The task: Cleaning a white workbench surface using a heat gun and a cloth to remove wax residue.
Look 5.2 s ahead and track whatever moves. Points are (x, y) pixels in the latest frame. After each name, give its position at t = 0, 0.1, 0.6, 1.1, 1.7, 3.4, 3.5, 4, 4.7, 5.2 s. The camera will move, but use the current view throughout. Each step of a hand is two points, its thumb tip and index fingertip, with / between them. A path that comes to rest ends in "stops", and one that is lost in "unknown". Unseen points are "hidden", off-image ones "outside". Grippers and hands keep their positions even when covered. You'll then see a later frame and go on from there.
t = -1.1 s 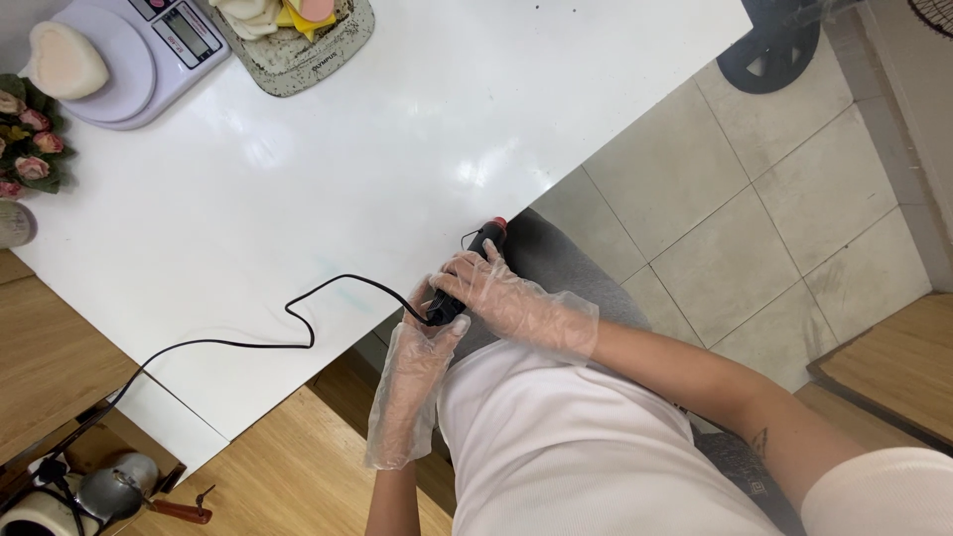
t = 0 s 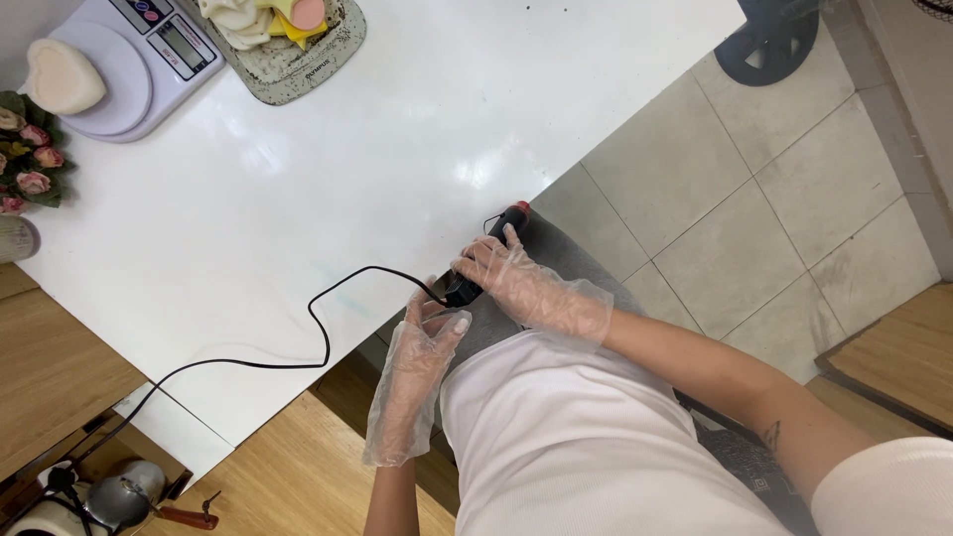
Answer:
black heat gun with red nozzle: (482, 258) (478, 260) (478, 257) (479, 257) (469, 269) (418, 286) (426, 292) (422, 286) (434, 301) (423, 305)
small white cloth: hidden hidden hidden hidden hidden hidden hidden outside (506, 246) (544, 198)
left hand: (467, 319)/(429, 283) (468, 320)/(431, 284) (467, 317)/(430, 288) (468, 315)/(435, 284) (468, 318)/(444, 284) (419, 286)/(402, 275) (431, 287)/(411, 277) (424, 283)/(412, 268) (438, 296)/(424, 280) (425, 302)/(409, 284)
right hand: (489, 287)/(455, 264) (488, 288)/(451, 265) (487, 288)/(451, 265) (487, 288)/(451, 266) (484, 294)/(441, 277) outside outside outside (548, 252)/(505, 234) (582, 219)/(538, 195)

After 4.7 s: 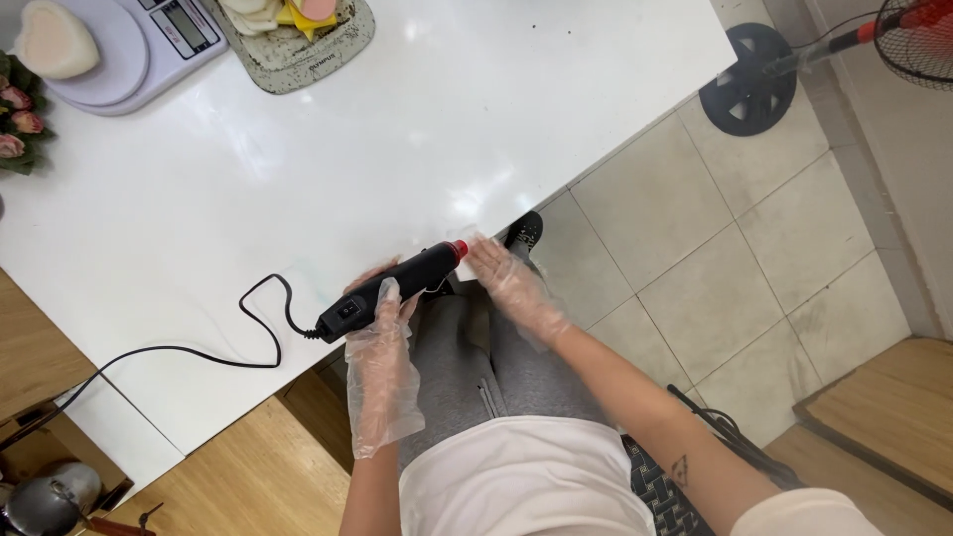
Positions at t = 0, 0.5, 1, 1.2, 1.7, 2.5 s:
black heat gun with red nozzle: (392, 289) (380, 292) (353, 265) (312, 278) (294, 274) (323, 215)
small white cloth: (472, 256) (511, 214) (500, 212) (494, 214) (495, 215) (488, 222)
left hand: (395, 281)/(384, 269) (381, 287)/(369, 271) (303, 261)/(320, 252) (230, 297)/(281, 272) (204, 312)/(235, 282) (265, 224)/(304, 224)
right hand: (513, 266)/(471, 242) (547, 237)/(504, 209) (525, 240)/(494, 210) (526, 236)/(488, 212) (520, 238)/(491, 212) (515, 243)/(485, 220)

